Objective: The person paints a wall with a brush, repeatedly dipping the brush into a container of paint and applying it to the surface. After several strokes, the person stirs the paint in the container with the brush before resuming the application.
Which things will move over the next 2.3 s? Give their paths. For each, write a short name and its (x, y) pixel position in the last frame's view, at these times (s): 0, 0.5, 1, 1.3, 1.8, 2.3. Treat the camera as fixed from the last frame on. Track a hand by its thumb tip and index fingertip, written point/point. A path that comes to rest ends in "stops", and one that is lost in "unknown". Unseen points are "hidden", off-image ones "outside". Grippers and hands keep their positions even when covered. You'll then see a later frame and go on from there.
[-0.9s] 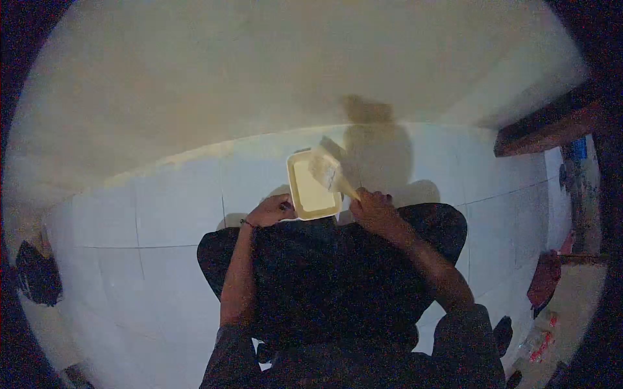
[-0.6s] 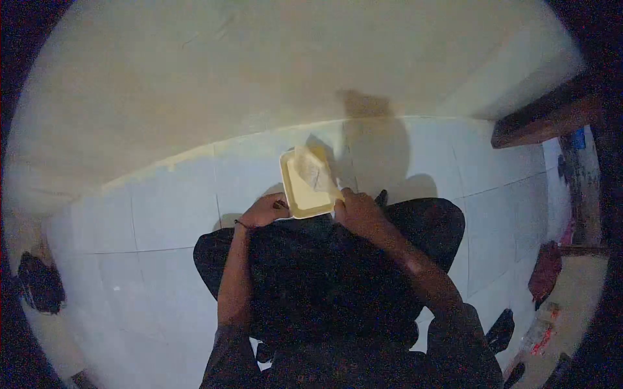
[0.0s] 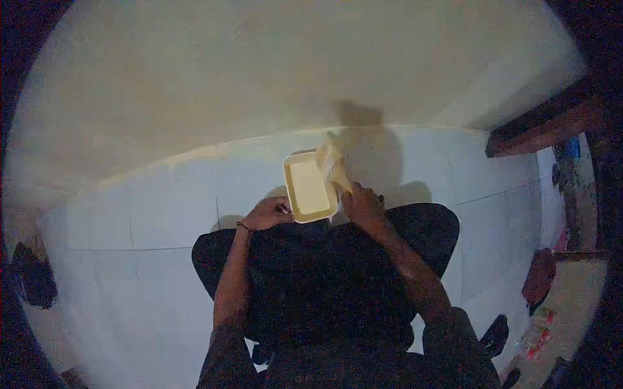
wide paint brush with wooden handle: (335, 170) (329, 169) (319, 172) stops
right hand: (345, 195)/(353, 191) (338, 195)/(345, 195) (327, 203)/(337, 196) stops

